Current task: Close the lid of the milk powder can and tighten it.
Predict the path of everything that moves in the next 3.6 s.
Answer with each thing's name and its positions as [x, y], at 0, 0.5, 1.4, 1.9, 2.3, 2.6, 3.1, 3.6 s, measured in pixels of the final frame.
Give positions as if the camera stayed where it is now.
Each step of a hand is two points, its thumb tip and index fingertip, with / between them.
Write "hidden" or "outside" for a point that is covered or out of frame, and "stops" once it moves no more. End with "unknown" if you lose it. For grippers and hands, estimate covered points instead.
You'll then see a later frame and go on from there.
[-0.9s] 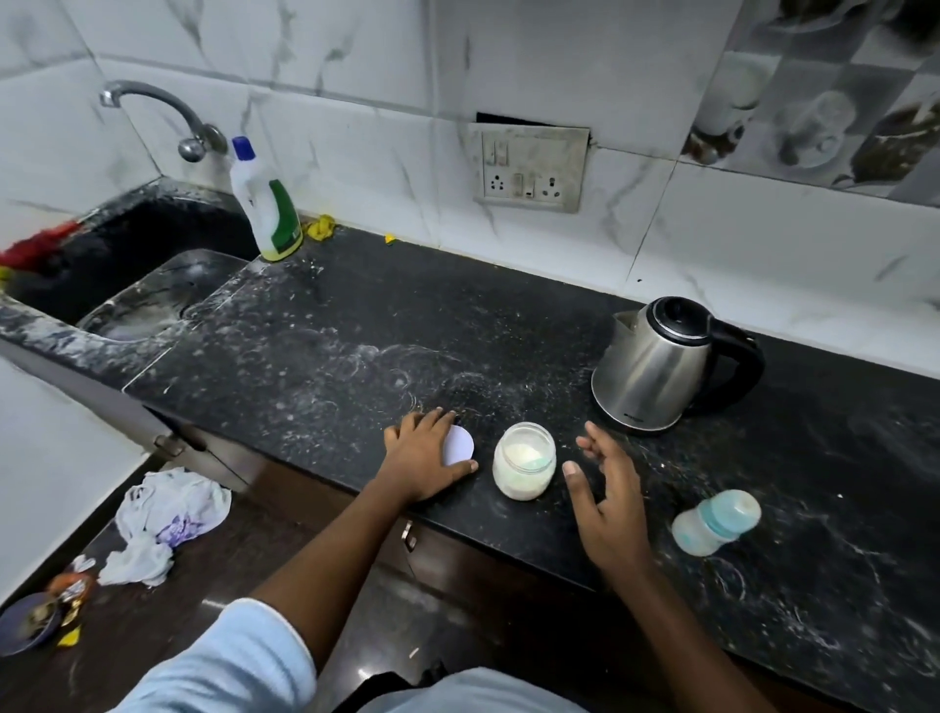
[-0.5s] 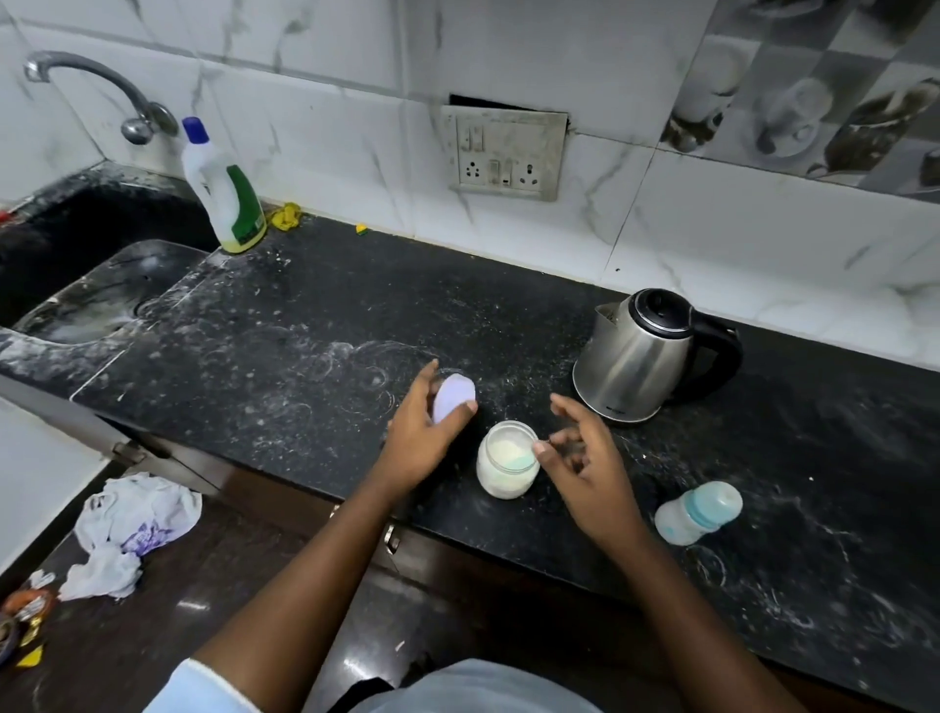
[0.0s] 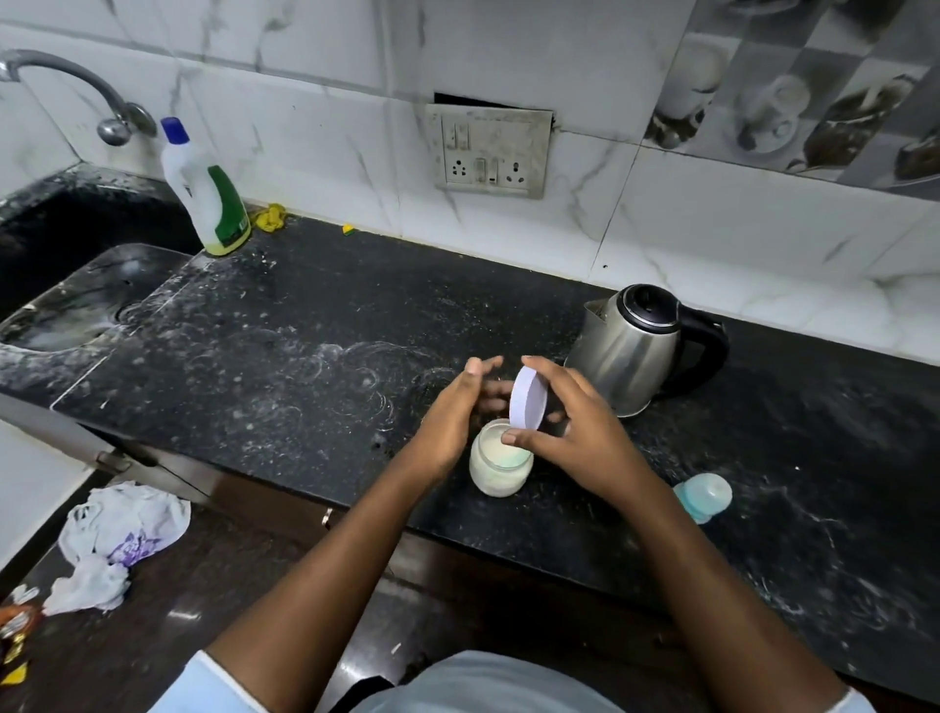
round lavender jar lid: [527, 398] [511, 442] [501, 439] [500, 445] stops
left hand: [484, 362]/[503, 361] [522, 487]/[495, 426] [520, 488]/[500, 429] [518, 491]/[500, 433] [517, 489]/[498, 430] [517, 492]/[500, 435] stops
right hand: [505, 432]/[524, 356] [523, 469]/[486, 413] [473, 460]/[515, 420] [512, 475]/[472, 429] [495, 482]/[482, 411] [504, 467]/[489, 425] [513, 473]/[474, 428] [509, 473]/[489, 429]

